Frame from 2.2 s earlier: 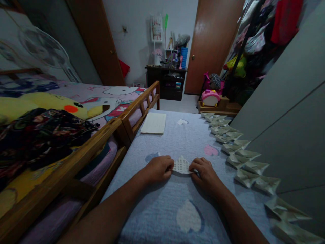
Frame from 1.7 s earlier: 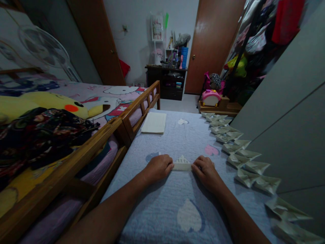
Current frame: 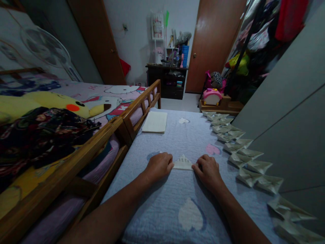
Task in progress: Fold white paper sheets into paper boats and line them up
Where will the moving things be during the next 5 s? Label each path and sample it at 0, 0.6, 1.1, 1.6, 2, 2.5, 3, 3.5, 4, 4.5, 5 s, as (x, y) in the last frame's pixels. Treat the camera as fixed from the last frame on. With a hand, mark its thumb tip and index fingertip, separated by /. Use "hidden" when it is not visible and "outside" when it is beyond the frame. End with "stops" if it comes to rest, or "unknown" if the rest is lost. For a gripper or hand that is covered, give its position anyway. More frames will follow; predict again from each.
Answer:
folded white paper with writing: (183, 163) (184, 163) (183, 163) (182, 163) (182, 164) (184, 164) (184, 164) (185, 162) (187, 163) (187, 161) (187, 157)
left hand: (172, 164)/(170, 164) (181, 175)/(185, 171) (174, 177)/(176, 175) (171, 177)/(173, 176) (168, 177)/(170, 177) (167, 175)/(169, 176) (170, 171)/(171, 172) (183, 170)/(185, 162) (185, 173)/(187, 159) (184, 169)/(186, 155) (186, 166)/(185, 151)
right hand: (194, 164)/(196, 168) (193, 165)/(192, 169) (191, 170)/(190, 174) (181, 180)/(179, 174) (192, 176)/(189, 176) (199, 172)/(198, 178) (198, 170)/(194, 165) (191, 169)/(188, 171) (192, 170)/(185, 160) (191, 166)/(190, 154) (192, 160)/(199, 151)

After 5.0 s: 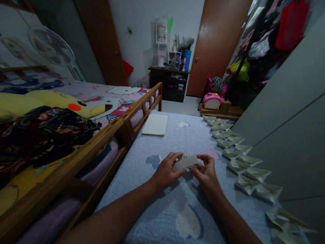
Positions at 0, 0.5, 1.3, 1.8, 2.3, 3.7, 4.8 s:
folded white paper with writing: (186, 162) (188, 163) (192, 164) (194, 168) (187, 170) (183, 171) (181, 169)
left hand: (185, 171)/(185, 155) (187, 173)/(188, 159) (185, 176)/(190, 160) (184, 177)/(190, 162) (183, 173)/(188, 160) (182, 172)/(185, 163) (182, 166)/(184, 163)
right hand: (191, 165)/(198, 156) (188, 168)/(186, 165) (190, 169)/(190, 168) (190, 172)/(189, 168) (189, 173)/(188, 166) (189, 167)/(190, 170) (187, 169)/(187, 176)

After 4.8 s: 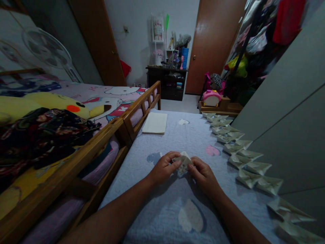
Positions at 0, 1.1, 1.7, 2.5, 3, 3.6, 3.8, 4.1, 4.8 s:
folded white paper with writing: (182, 165) (180, 175) (180, 172) (181, 167) (182, 165) (185, 168) (187, 168) (187, 170) (188, 174)
left hand: (183, 162)/(185, 160) (186, 164)/(182, 171) (184, 162)/(181, 167) (183, 163)/(179, 163) (183, 162)/(176, 165) (181, 167)/(182, 169) (181, 168)/(186, 170) (180, 168)/(187, 170) (180, 175)/(190, 177)
right hand: (188, 165)/(188, 172) (184, 167)/(188, 177) (184, 169)/(188, 177) (188, 164)/(188, 169) (189, 164)/(191, 162) (189, 168)/(186, 169) (192, 171)/(187, 167) (194, 166)/(188, 163) (190, 169)/(190, 172)

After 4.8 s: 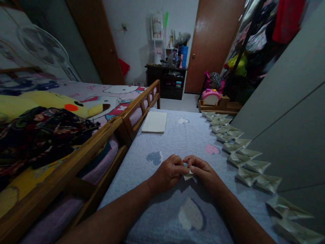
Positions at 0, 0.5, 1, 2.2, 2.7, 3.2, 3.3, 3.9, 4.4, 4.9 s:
folded white paper with writing: (188, 173) (187, 168) (184, 164) (184, 169) (186, 169) (187, 169) (187, 170) (187, 169) (187, 169) (179, 171)
left hand: (180, 174)/(190, 176) (180, 171)/(189, 172) (182, 166)/(178, 165) (183, 167)/(179, 170) (183, 167)/(179, 169) (182, 166)/(178, 167) (182, 166)/(178, 166) (184, 169)/(181, 163) (184, 167)/(181, 165) (183, 161)/(180, 161)
right hand: (190, 168)/(190, 170) (191, 165)/(188, 160) (185, 168)/(182, 169) (188, 163)/(188, 167) (191, 161)/(191, 166) (190, 161)/(193, 166) (190, 161)/(192, 166) (191, 161)/(194, 165) (190, 162)/(192, 166) (184, 169)/(186, 169)

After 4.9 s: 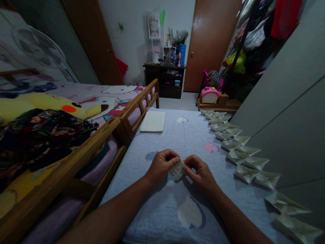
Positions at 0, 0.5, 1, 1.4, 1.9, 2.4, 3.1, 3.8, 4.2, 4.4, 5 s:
left hand: (181, 160)/(179, 160) (180, 167)/(180, 167) (179, 165)/(177, 166) (178, 163)/(175, 164) (178, 162)/(175, 163) (178, 163)/(176, 165) (178, 164)/(178, 166) (179, 163)/(180, 165) (178, 162)/(179, 164) (179, 162)/(178, 165) (177, 159)/(176, 158)

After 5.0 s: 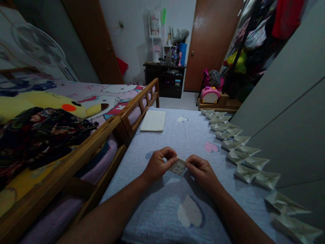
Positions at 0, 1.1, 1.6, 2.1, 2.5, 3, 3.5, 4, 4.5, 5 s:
left hand: (177, 159)/(176, 158) (183, 173)/(181, 179) (182, 173)/(182, 175) (182, 174)/(186, 166) (183, 174)/(186, 172) (181, 174)/(187, 172) (178, 175)/(182, 168) (174, 176)/(177, 171) (172, 175)/(173, 176) (172, 171)/(178, 163)
right hand: (186, 164)/(186, 168) (192, 167)/(188, 169) (185, 167)/(177, 166) (192, 167)/(183, 153) (191, 167)/(182, 158) (188, 168)/(179, 158) (193, 169)/(184, 164) (195, 169)/(187, 166) (196, 170)/(189, 165) (188, 171)/(183, 168)

